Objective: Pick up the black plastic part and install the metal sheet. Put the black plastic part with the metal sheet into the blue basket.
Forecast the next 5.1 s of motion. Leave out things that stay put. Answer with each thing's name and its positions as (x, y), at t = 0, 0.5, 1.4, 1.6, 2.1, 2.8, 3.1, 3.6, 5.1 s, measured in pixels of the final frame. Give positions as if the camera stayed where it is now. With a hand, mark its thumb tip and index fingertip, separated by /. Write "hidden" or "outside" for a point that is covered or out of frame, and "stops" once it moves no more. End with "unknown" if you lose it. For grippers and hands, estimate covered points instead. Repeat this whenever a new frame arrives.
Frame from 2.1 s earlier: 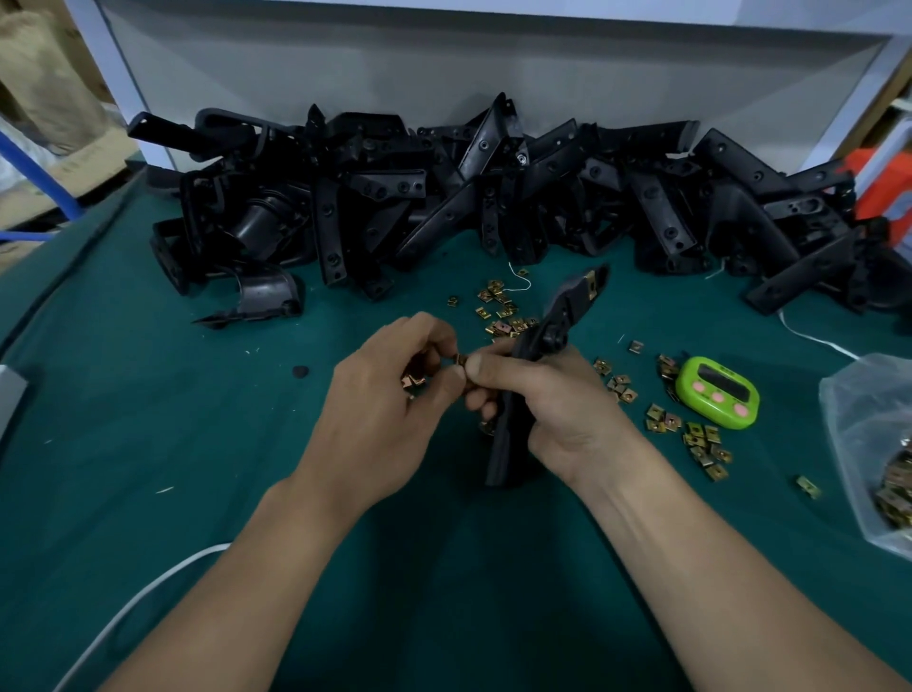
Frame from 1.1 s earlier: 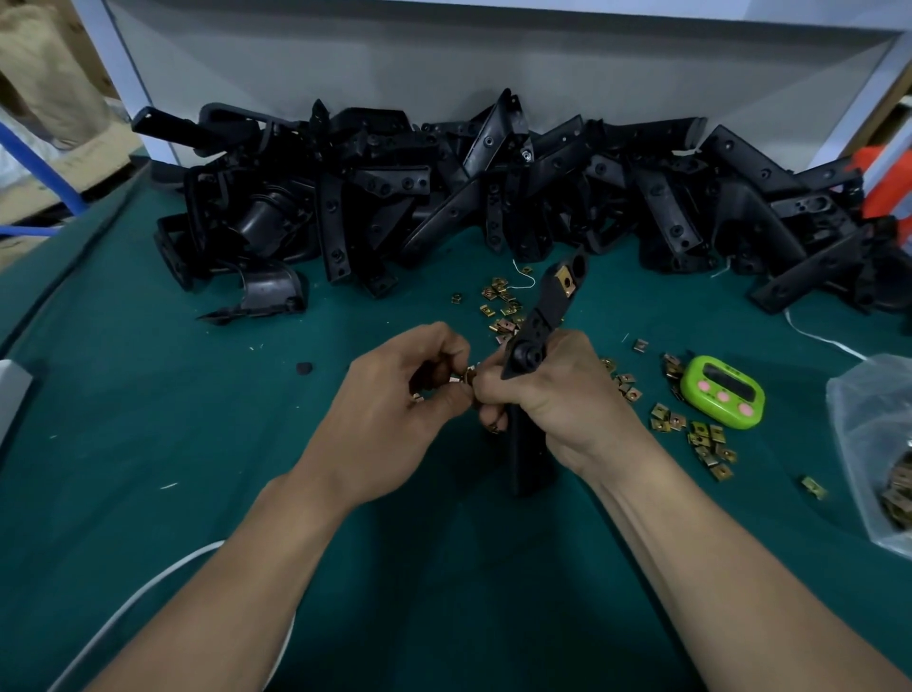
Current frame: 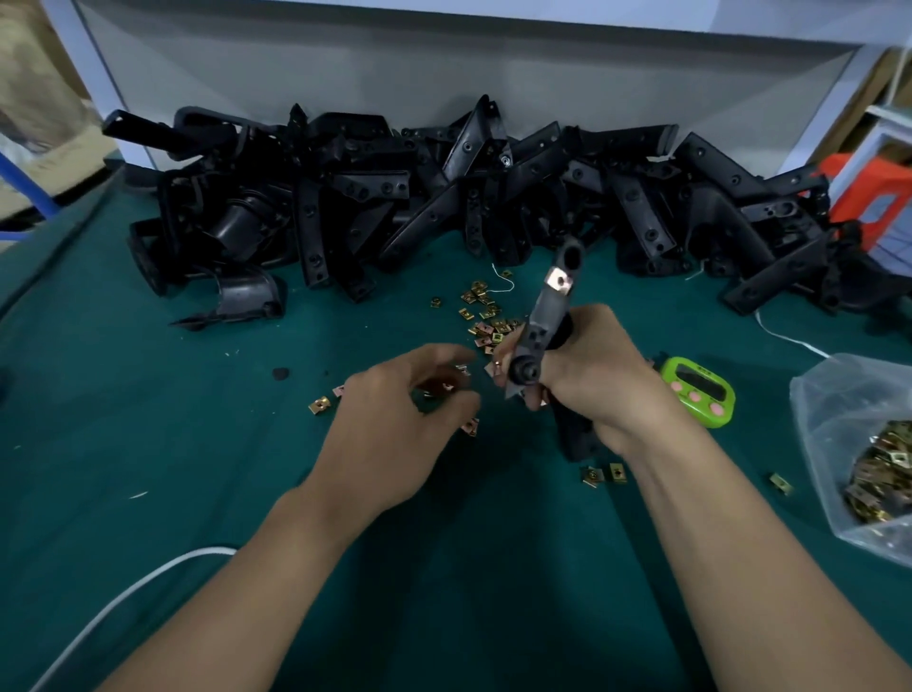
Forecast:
black plastic bracket: (549, 350) (549, 355) (509, 358) (509, 360) (498, 368) (493, 359) (573, 300) outside hidden
small brass metal clip: hidden (433, 354) (468, 384) (471, 390) (473, 415) (473, 394) (542, 337) hidden hidden
left hand: (470, 399)/(476, 361) (435, 363)/(434, 350) (470, 401)/(473, 379) (473, 404)/(474, 385) (466, 427)/(473, 407) (452, 353)/(471, 348) (552, 284)/(576, 238) outside (361, 329)/(386, 316)
right hand: (499, 360)/(510, 366) (493, 376)/(503, 379) (513, 377)/(533, 370) (521, 376)/(540, 368) (519, 388)/(534, 375) (509, 385)/(526, 369) (583, 348)/(614, 324) outside (494, 252)/(536, 216)

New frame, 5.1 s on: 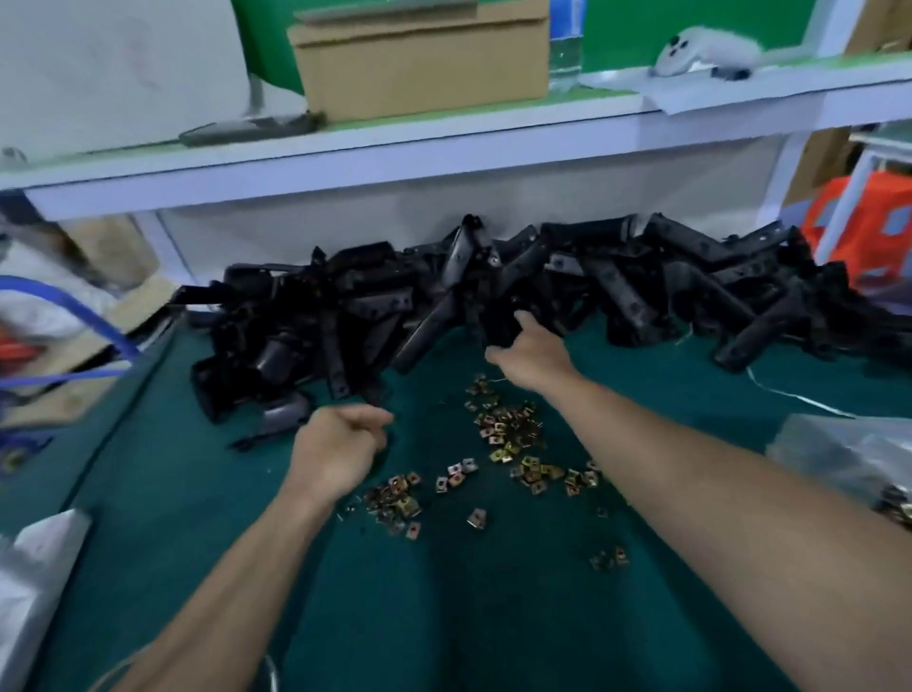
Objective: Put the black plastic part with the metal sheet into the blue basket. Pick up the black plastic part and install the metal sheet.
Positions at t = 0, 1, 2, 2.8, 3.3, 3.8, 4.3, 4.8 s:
black plastic bracket: hidden (482, 313) (464, 416) (489, 423) (500, 379) (512, 378) (526, 386) (516, 389)
small brass metal clip: hidden hidden hidden hidden (452, 455) (453, 462) (459, 471) (465, 486)
left hand: (374, 437)/(395, 422) (452, 471)/(451, 468) (425, 415)/(425, 404) (433, 443)/(427, 428) (447, 459)/(454, 440) (450, 472)/(452, 463) (465, 484)/(455, 469) (463, 497)/(464, 494)
right hand: (487, 348)/(521, 309) (520, 358)/(496, 370) (498, 455)/(504, 442) (490, 439)/(494, 445) (459, 466)/(467, 474) (457, 468)/(458, 462) (462, 479)/(463, 466) (470, 494)/(465, 485)

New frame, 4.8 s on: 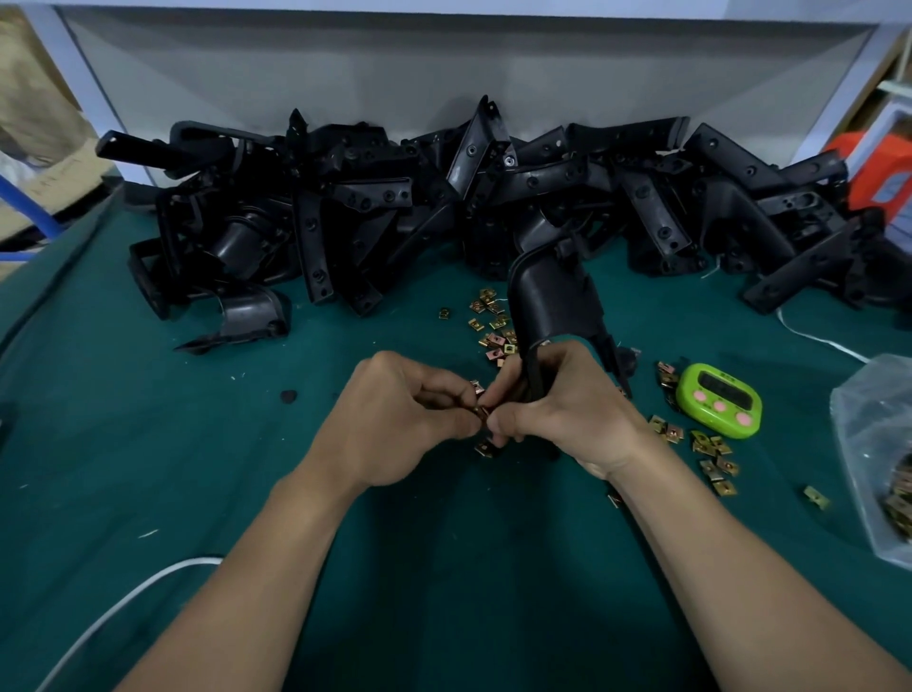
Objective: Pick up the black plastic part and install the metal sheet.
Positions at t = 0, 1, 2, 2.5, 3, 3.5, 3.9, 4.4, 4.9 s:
black plastic bracket: (556, 302) (548, 291) (539, 345) (532, 365) (534, 367) (533, 364) (528, 361) (516, 367) (520, 360)
small brass metal clip: (482, 411) (476, 389) (462, 361) (481, 382) (481, 386) (482, 379) (475, 368) (465, 363) (480, 352)
left hand: (476, 423)/(480, 420) (468, 394)/(479, 405) (457, 370)/(467, 371) (476, 389)/(477, 398) (475, 391)/(480, 398) (473, 377)/(480, 394) (463, 368)/(472, 380) (460, 365)/(466, 387) (470, 349)/(485, 376)
right hand: (486, 420)/(484, 409) (483, 395)/(485, 393) (599, 378)/(580, 367) (596, 374)/(554, 365) (596, 374)/(560, 369) (604, 369)/(569, 373) (608, 372)/(573, 375) (588, 380)/(562, 381) (590, 389)/(562, 384)

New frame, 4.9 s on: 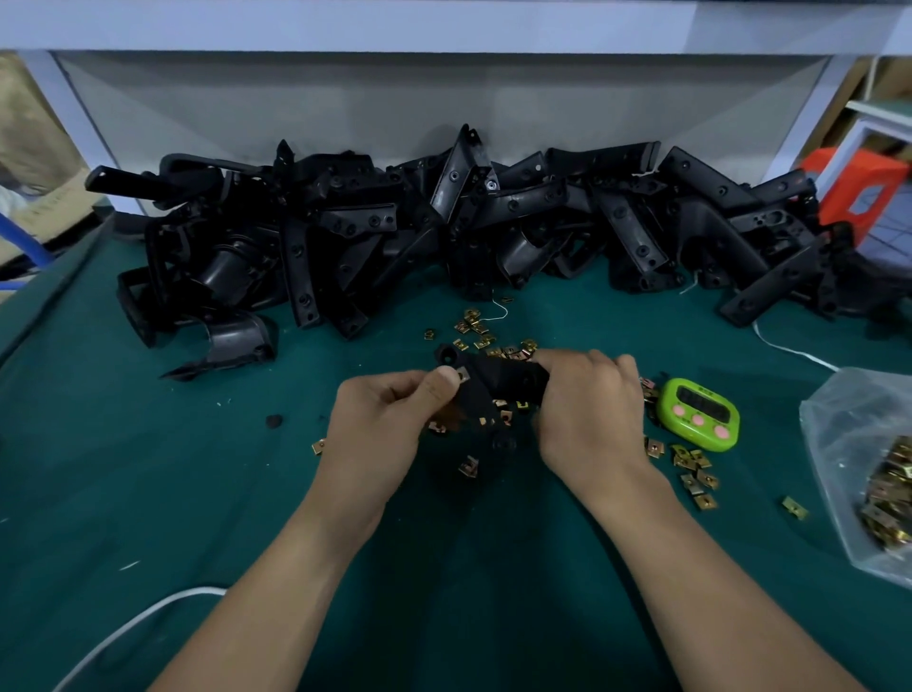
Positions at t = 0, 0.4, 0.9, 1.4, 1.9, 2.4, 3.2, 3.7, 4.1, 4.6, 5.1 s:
black plastic bracket: (502, 380) (533, 361) (538, 359) (536, 358) (533, 361) (524, 363) (527, 363) (518, 372) (515, 372) (506, 381) (521, 373)
small brass metal clip: (460, 374) (492, 343) (498, 340) (498, 342) (493, 345) (481, 347) (483, 347) (475, 370) (469, 371) (463, 383) (480, 361)
small brass metal clip: hidden hidden hidden (454, 387) (466, 404) (484, 405) (488, 400) (496, 418) (484, 415) (495, 411) (505, 406)
left hand: (450, 371)/(466, 397) (489, 429)/(499, 407) (488, 434)/(491, 437) (439, 376)/(459, 383) (458, 380)/(465, 374) (476, 391)/(478, 382) (488, 404)/(483, 374) (503, 426)/(501, 400) (490, 421)/(473, 398) (504, 426)/(488, 409) (495, 409)/(510, 398)
right hand: (572, 406)/(544, 402) (581, 393)/(564, 381) (578, 394)/(568, 389) (575, 393)/(563, 389) (567, 395)/(560, 386) (561, 399)/(559, 396) (579, 395)/(572, 397) (601, 386)/(568, 392) (600, 391)/(564, 394) (593, 389)/(560, 398) (583, 407)/(568, 401)

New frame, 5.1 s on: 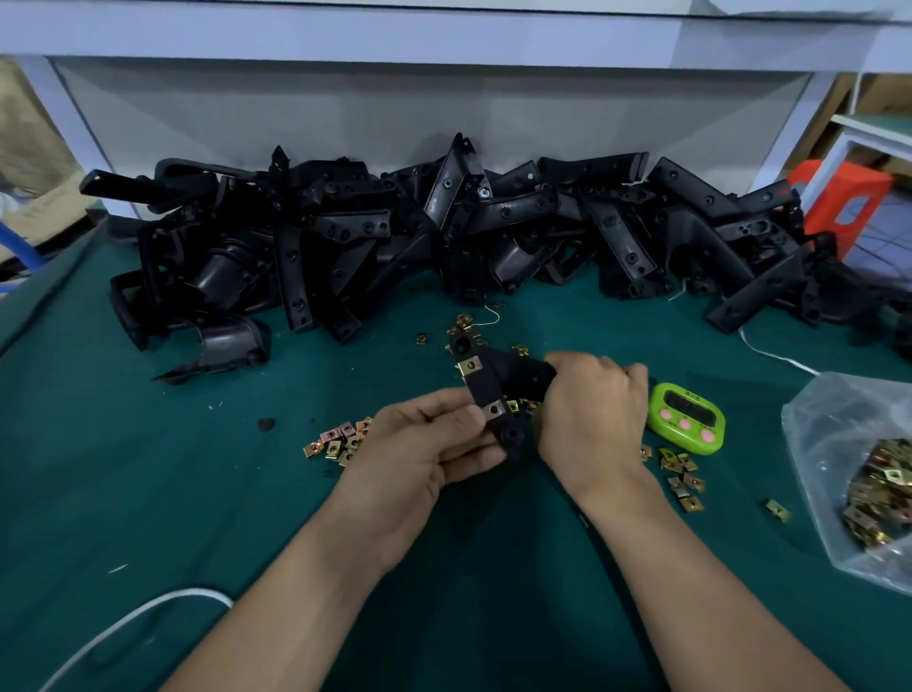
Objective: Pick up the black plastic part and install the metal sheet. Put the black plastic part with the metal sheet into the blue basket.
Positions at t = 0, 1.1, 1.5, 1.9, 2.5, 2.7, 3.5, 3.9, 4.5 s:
black plastic bracket: (510, 377) (682, 373) outside hidden hidden hidden hidden hidden hidden
black plastic bracket: hidden hidden hidden hidden hidden hidden (502, 229) (517, 277) (469, 371)
small brass metal clip: (470, 365) (586, 307) outside hidden hidden hidden hidden hidden hidden
small brass metal clip: (494, 410) (588, 358) hidden hidden hidden hidden hidden hidden hidden
left hand: (484, 411)/(499, 401) (581, 346)/(591, 346) outside outside (398, 292)/(424, 273) (271, 319)/(310, 301) (415, 390)/(415, 373) (427, 412)/(442, 409) (373, 358)/(395, 344)
right hand: (572, 410)/(557, 405) (735, 438)/(704, 366) outside outside (638, 291)/(627, 286) (483, 293)/(486, 256) (510, 245)/(516, 249) (533, 330)/(536, 327) (498, 409)/(488, 372)

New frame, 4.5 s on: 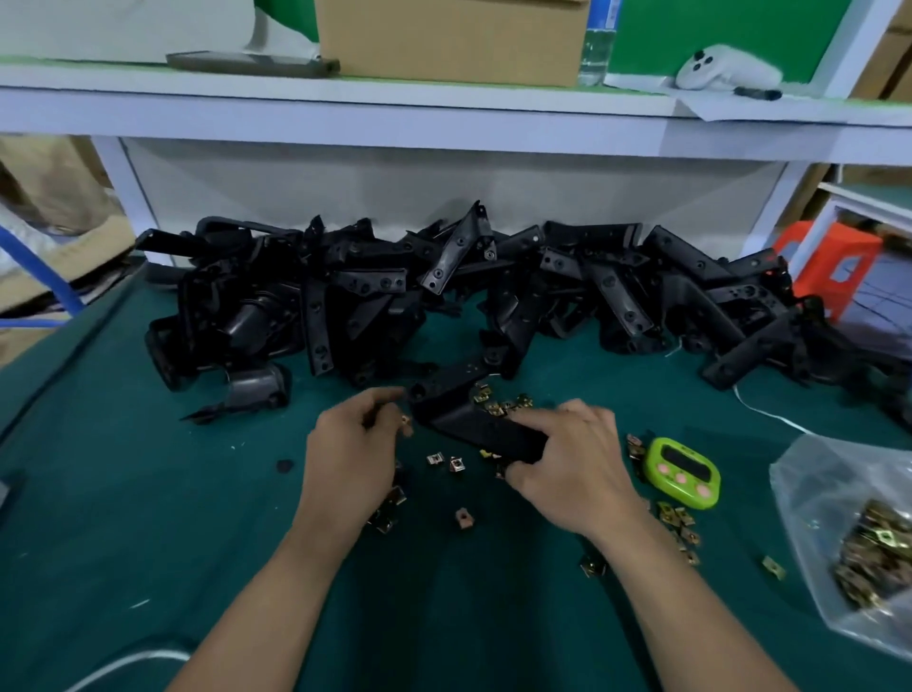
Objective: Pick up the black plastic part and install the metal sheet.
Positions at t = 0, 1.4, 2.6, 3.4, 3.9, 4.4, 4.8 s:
black plastic bracket: (477, 421) (483, 472) (476, 478) (448, 477) (463, 470) (465, 482) (470, 482)
small brass metal clip: (406, 424) (442, 428) (436, 434) (428, 438) (440, 434) (449, 460) hidden
left hand: (388, 406)/(409, 394) (436, 411)/(457, 438) (431, 434)/(442, 418) (424, 436)/(434, 425) (435, 438)/(448, 431) (446, 460)/(454, 453) (447, 449)/(454, 447)
right hand: (504, 459)/(494, 423) (556, 451)/(514, 447) (553, 448)/(508, 450) (526, 486)/(500, 465) (501, 468)/(485, 476) (504, 476)/(497, 495) (501, 474)/(500, 495)

